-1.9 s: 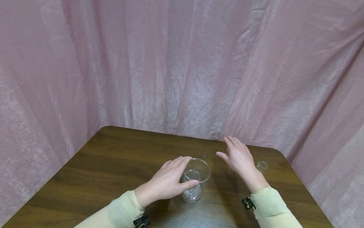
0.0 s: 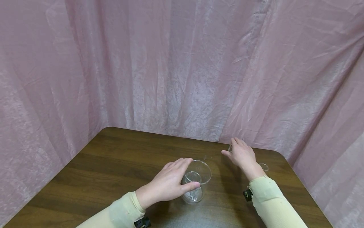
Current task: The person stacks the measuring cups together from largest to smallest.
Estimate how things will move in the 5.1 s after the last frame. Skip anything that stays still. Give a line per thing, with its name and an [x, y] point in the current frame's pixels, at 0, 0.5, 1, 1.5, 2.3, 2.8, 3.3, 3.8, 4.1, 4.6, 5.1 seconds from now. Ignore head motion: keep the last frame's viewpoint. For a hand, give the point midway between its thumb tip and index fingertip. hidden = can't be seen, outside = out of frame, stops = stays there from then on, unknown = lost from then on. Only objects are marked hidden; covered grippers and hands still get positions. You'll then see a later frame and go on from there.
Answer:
small clear glass measuring cup: [233, 151] [233, 151] [233, 151] [233, 151] [232, 151] [231, 151] [230, 153] [229, 154] [228, 155] [226, 157] [225, 159]
right hand: [225, 144] [226, 145] [227, 147] [227, 148] [229, 150] [228, 150] [227, 152] [226, 153] [225, 154] [223, 156] [221, 158]

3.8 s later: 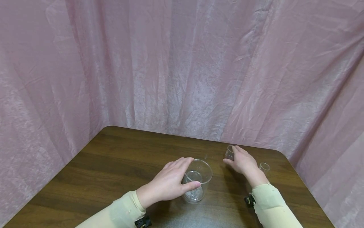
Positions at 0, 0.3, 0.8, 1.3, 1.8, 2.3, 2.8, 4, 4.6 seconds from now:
small clear glass measuring cup: [230, 153] [229, 155] [227, 156] [226, 159] [224, 160] [223, 162] stops
right hand: [227, 152] [226, 153] [224, 156] [222, 157] [221, 159] stops

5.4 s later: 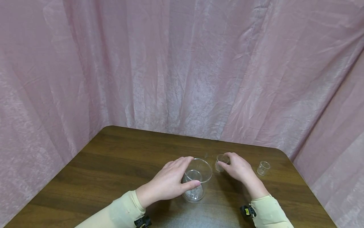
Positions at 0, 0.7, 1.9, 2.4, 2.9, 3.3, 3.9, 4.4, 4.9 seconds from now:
small clear glass measuring cup: [222, 163] [221, 163] [219, 162] [218, 160] [217, 160] [217, 159] [217, 158] [218, 157] [219, 156]
right hand: [219, 159] [218, 159] [217, 158] [215, 155] [214, 155] [214, 154] [214, 153] [216, 152] [217, 151]

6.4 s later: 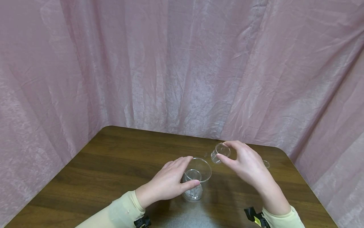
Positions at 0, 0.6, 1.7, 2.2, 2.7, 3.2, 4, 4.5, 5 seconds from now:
small clear glass measuring cup: [220, 153] [218, 155] [211, 161] [206, 164] [202, 167] [200, 168] [197, 170] stops
right hand: [218, 149] [216, 151] [208, 157] [204, 159] [200, 162] [198, 162] [195, 165] [195, 166] [193, 168]

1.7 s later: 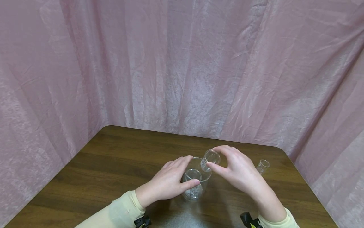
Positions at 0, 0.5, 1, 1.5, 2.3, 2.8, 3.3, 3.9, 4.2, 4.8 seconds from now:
small clear glass measuring cup: [210, 160] [206, 163] [202, 166] [200, 168] [197, 170] [197, 170] [196, 172] [196, 174] [195, 175] [195, 177]
right hand: [208, 157] [204, 159] [200, 162] [198, 162] [195, 165] [195, 166] [193, 168] [193, 171] [193, 172] [193, 174]

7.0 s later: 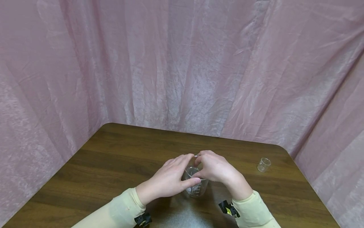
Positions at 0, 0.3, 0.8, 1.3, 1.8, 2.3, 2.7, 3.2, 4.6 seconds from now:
right hand: [193, 174] [192, 174] [194, 168] [197, 166] [198, 161] [199, 157] [203, 155] [207, 152] [218, 149]

